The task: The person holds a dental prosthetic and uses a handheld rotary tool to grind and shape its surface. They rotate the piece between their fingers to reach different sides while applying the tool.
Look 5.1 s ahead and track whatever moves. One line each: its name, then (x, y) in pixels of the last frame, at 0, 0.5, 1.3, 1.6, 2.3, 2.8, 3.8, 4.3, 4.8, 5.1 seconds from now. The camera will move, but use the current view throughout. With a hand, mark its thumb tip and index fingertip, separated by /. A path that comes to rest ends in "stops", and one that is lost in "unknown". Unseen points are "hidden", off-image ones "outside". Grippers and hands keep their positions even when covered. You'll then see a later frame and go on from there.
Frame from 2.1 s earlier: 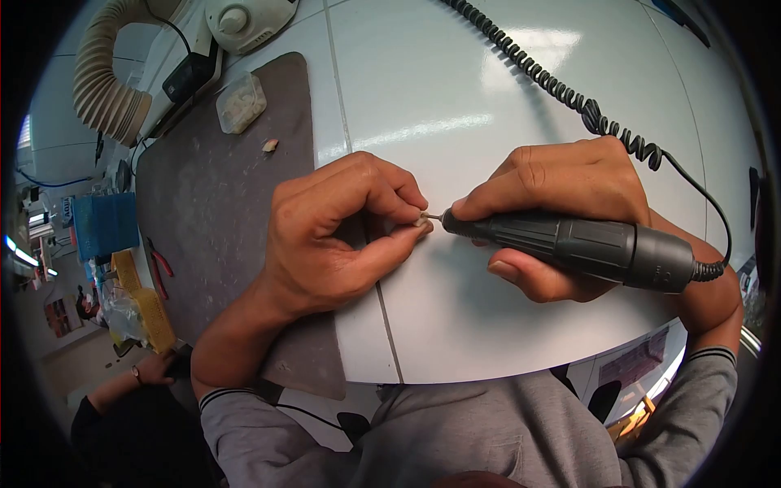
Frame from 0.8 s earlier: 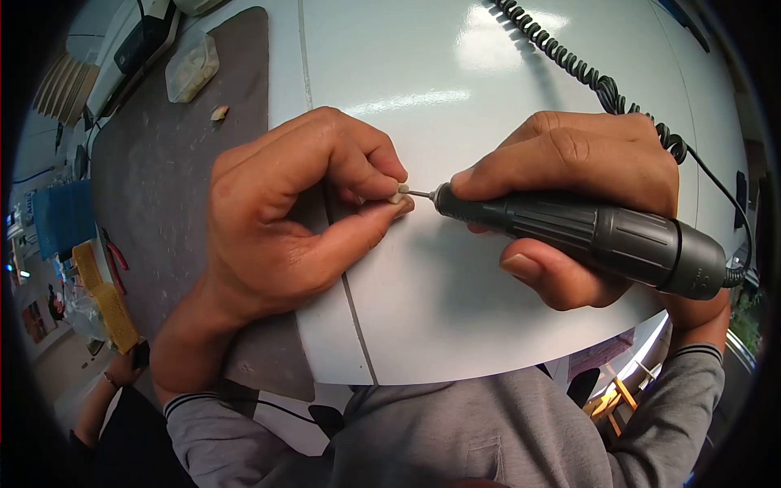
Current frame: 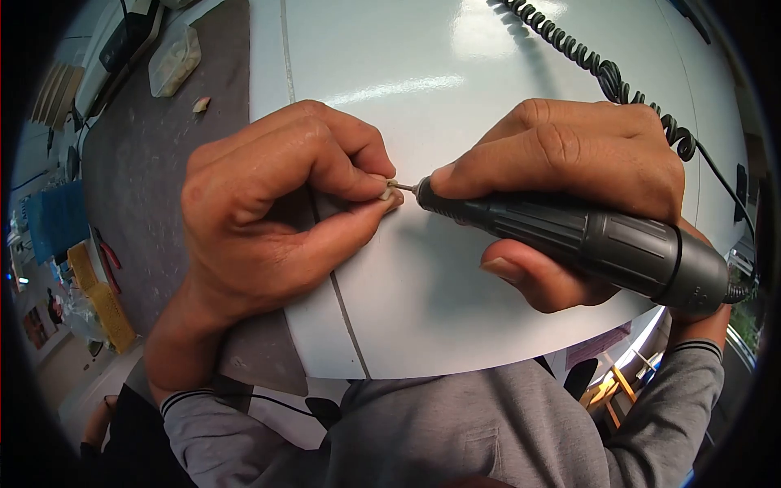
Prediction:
black handheld rotary tool: (576, 237) (579, 237) (638, 185) (640, 202) (609, 189) (603, 198) (617, 212) (617, 218) (628, 215) (631, 206)
small ivory dental prosthetic tooth: (388, 189) (390, 190) (376, 158) (371, 145) (369, 153) (381, 164) (387, 177) (389, 185) (387, 184) (377, 186)
left hand: (368, 206)/(354, 199) (371, 206)/(354, 203) (376, 190)/(384, 154) (357, 165)/(362, 128) (361, 169)/(355, 137) (370, 188)/(359, 167) (377, 202)/(352, 198) (386, 213)/(353, 209) (388, 202)/(368, 194) (380, 199)/(372, 174)
right hand: (468, 274)/(454, 174) (472, 271)/(450, 184) (573, 224)/(502, 115) (566, 244)/(500, 134) (536, 252)/(483, 126) (513, 247)/(465, 143) (514, 249)/(467, 173) (514, 258)/(468, 176) (536, 259)/(487, 167) (540, 257)/(484, 161)

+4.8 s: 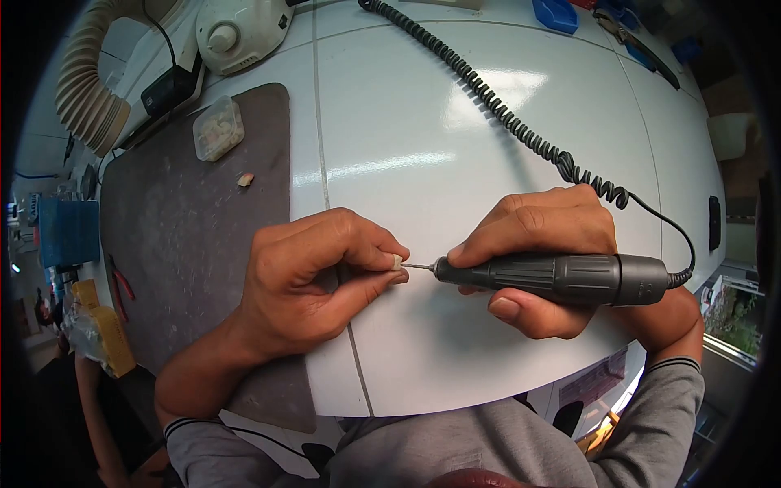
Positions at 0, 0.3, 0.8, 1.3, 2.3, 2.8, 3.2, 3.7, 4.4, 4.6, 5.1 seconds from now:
black handheld rotary tool: (555, 277) (554, 271) (544, 282) (543, 280) (544, 278) (540, 285) (541, 283) (542, 278) (540, 287) (534, 288) (538, 292)
small ivory dental prosthetic tooth: (397, 262) (389, 264) (394, 265) (394, 267) (397, 269) (396, 268) (395, 271) (396, 271) (395, 274) stops
right hand: (492, 309)/(462, 254) (494, 307)/(460, 251) (483, 312)/(448, 265) (480, 311)/(447, 261) (482, 316)/(449, 261) (481, 314)/(447, 263) (478, 314)/(446, 260) (480, 313)/(447, 263) (475, 314)/(444, 272) (469, 313)/(437, 270) (474, 316)/(445, 271)

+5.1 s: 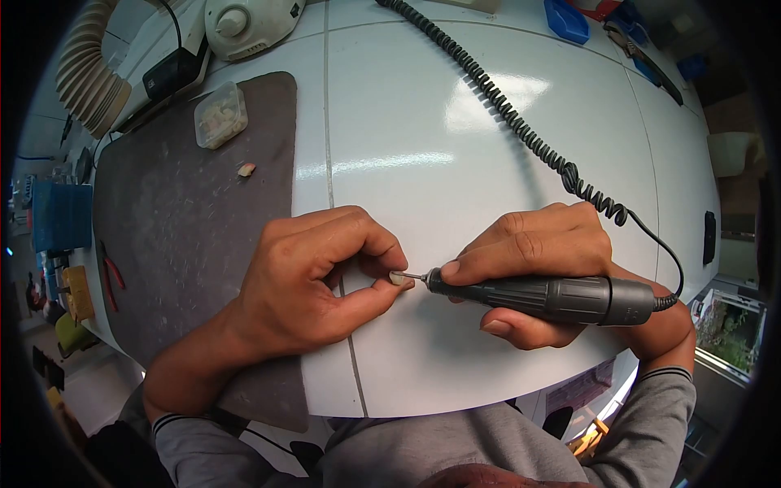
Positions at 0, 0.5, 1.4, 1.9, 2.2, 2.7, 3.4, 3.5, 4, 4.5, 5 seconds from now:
black handheld rotary tool: (545, 298) (540, 300) (571, 255) (576, 251) (576, 253) (574, 255) (575, 255) (575, 254) (570, 262) stops
small ivory dental prosthetic tooth: (398, 278) (399, 277) (398, 267) (397, 249) (396, 251) (397, 253) (396, 251) (395, 247) (402, 252) (400, 247) (397, 243)
left hand: (395, 281)/(389, 266) (389, 282)/(385, 267) (397, 274)/(396, 263) (395, 270)/(405, 241) (389, 267)/(404, 242) (394, 268)/(408, 242) (392, 270)/(406, 245) (393, 266)/(402, 240) (388, 259)/(406, 237) (393, 256)/(405, 231) (391, 263)/(404, 229)
right hand: (480, 320)/(453, 273) (474, 321)/(448, 281) (519, 285)/(474, 236) (531, 284)/(481, 233) (527, 285)/(480, 233) (529, 287)/(479, 237) (528, 287)/(479, 237) (526, 288)/(477, 238) (517, 301)/(472, 239) (512, 305)/(470, 245) (517, 300)/(472, 235)

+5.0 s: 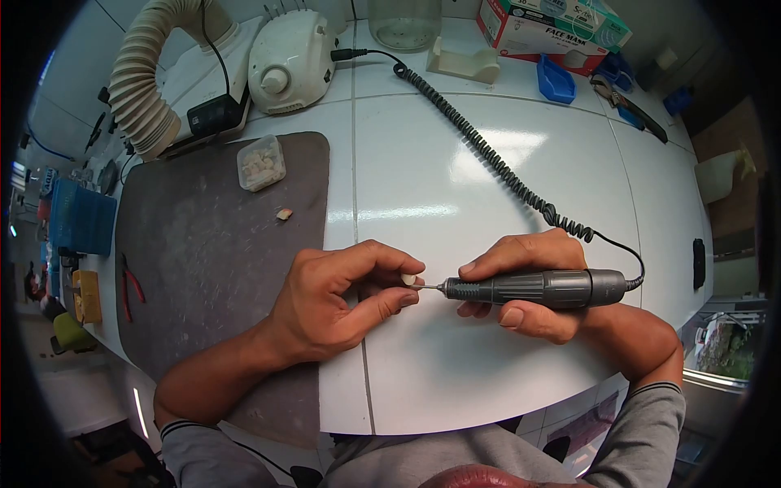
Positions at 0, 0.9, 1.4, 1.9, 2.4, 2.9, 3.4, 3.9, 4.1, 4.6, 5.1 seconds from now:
black handheld rotary tool: (539, 288) (534, 286) (530, 288) (528, 290) (527, 291) (523, 297) (522, 299) (519, 306) (519, 309) (515, 318) (514, 315)
small ivory dental prosthetic tooth: (409, 279) (406, 287) (407, 290) (408, 291) (407, 293) (408, 296) (408, 298) stops
left hand: (404, 294)/(414, 269) (401, 298)/(405, 284) (401, 301)/(402, 286) (399, 301)/(396, 289) (402, 304)/(400, 289) (401, 305)/(398, 290) (402, 307)/(402, 291) (398, 307)/(401, 291) stops
right hand: (499, 318)/(466, 272) (495, 321)/(459, 276) (488, 327)/(456, 275) (484, 324)/(454, 279) (479, 325)/(451, 282) (475, 326)/(448, 287) (472, 330)/(447, 288) (469, 332)/(443, 291) (467, 332)/(443, 292) (459, 339)/(441, 298) (461, 336)/(444, 295)

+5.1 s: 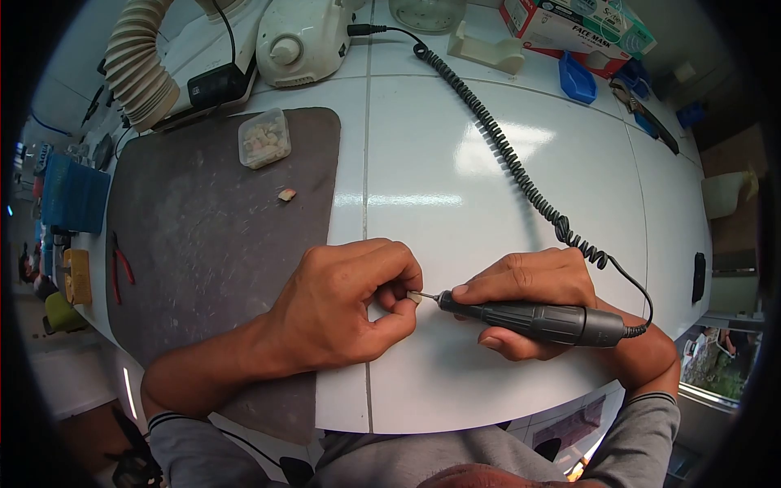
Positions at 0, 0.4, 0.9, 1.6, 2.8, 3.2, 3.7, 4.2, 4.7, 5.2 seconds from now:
black handheld rotary tool: (535, 320) (533, 323) (536, 317) (539, 315) (544, 312) (545, 313) (548, 309) (571, 257) (574, 267) (582, 260)
small ivory dental prosthetic tooth: (414, 296) (417, 295) (417, 293) (415, 292) (415, 289) (415, 286) (412, 286) (414, 268) (414, 266) (408, 253)
left hand: (402, 303)/(407, 290) (412, 303)/(412, 290) (416, 305)/(413, 291) (416, 304)/(413, 292) (414, 297)/(410, 286) (409, 293)/(408, 282) (409, 293)/(408, 282) (409, 279)/(406, 270) (417, 272)/(410, 261) (404, 267)/(404, 249)
right hand: (477, 338)/(461, 294) (479, 340)/(460, 296) (483, 341)/(462, 293) (485, 339)/(464, 296) (489, 337)/(469, 289) (492, 338)/(469, 287) (491, 335)/(470, 286) (533, 268)/(491, 234) (538, 285)/(499, 245) (550, 267)/(505, 226)

